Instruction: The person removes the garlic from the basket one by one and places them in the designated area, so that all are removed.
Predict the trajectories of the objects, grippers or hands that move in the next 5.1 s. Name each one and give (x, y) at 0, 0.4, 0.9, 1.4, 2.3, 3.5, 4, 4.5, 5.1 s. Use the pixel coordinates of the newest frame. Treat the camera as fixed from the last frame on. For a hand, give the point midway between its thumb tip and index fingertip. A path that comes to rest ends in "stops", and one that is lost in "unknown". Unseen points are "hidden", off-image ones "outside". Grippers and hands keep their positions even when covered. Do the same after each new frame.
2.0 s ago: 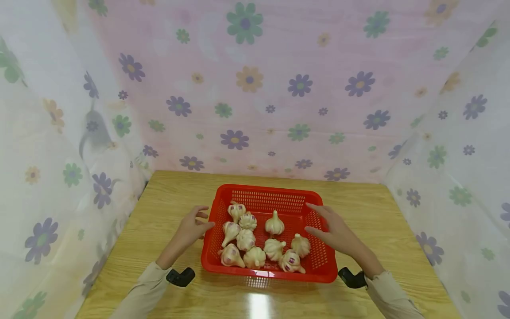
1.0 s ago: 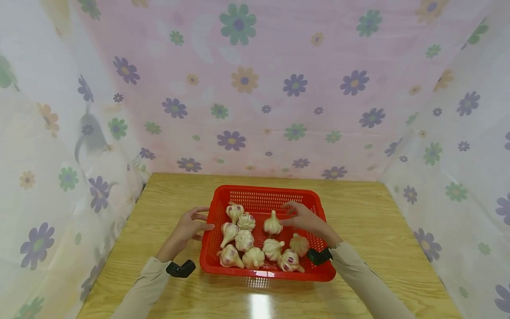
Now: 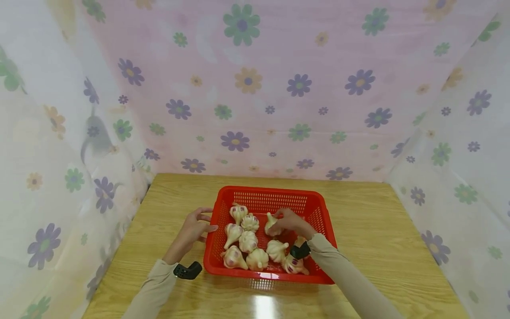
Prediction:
white garlic bulb: (273, 227) (275, 226) (284, 219) (294, 212) (322, 203) (346, 214) (347, 221) (344, 226) (342, 228)
right hand: (278, 225) (279, 225) (288, 217) (299, 210) (327, 203) (350, 211) (352, 220) (349, 224) (350, 225)

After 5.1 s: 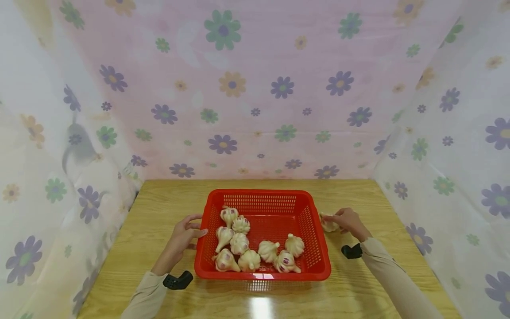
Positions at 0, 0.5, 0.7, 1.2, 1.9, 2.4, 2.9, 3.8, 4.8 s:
white garlic bulb: (294, 245) (294, 245) (294, 245) (294, 245) (294, 245) (294, 245) (294, 245) (294, 245) (284, 238)
right hand: (338, 221) (336, 218) (336, 218) (337, 214) (336, 206) (326, 206) (313, 215) (298, 232) (290, 237)

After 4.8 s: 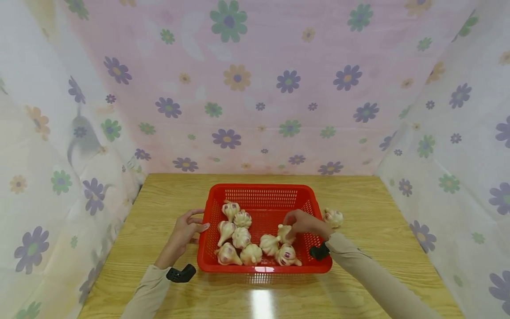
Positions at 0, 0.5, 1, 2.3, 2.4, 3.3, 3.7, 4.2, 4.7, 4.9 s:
white garlic bulb: (287, 234) (281, 232) (281, 231) (286, 223) (287, 222) (305, 210) (314, 207) (325, 204) (337, 202) (340, 202)
right hand: (292, 233) (287, 231) (287, 232) (293, 225) (293, 224) (313, 209) (321, 207) (333, 203) (344, 199) (347, 199)

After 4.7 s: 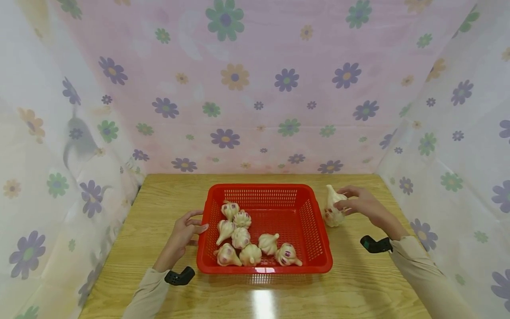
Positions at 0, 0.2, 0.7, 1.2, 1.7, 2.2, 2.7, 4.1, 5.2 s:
white garlic bulb: (337, 201) (340, 202) (346, 202) (349, 204) (356, 209) (358, 215) stops
right hand: (344, 199) (348, 198) (354, 199) (356, 202) (361, 207) (361, 215) (363, 217) (363, 215) (342, 199)

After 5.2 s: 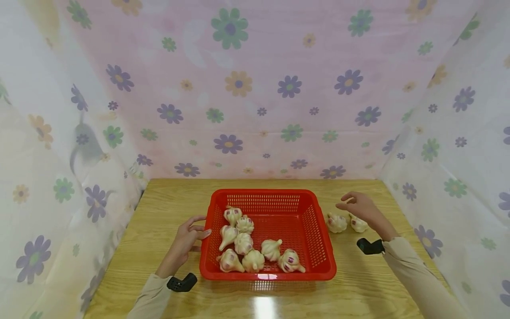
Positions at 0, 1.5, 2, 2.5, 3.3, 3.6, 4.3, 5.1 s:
right hand: (346, 204) (296, 207) (282, 211) (271, 215) (255, 219) stops

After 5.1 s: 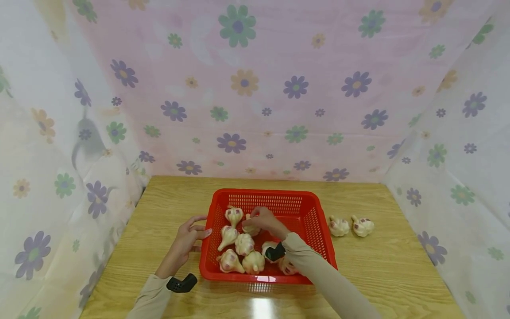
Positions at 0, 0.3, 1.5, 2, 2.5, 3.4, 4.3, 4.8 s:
white garlic bulb: (250, 227) (255, 228) (266, 226) (274, 226) (282, 224) (299, 223) (317, 220) (327, 219)
right hand: (254, 223) (257, 223) (269, 221) (277, 221) (285, 220) (303, 217) (322, 215) (332, 213)

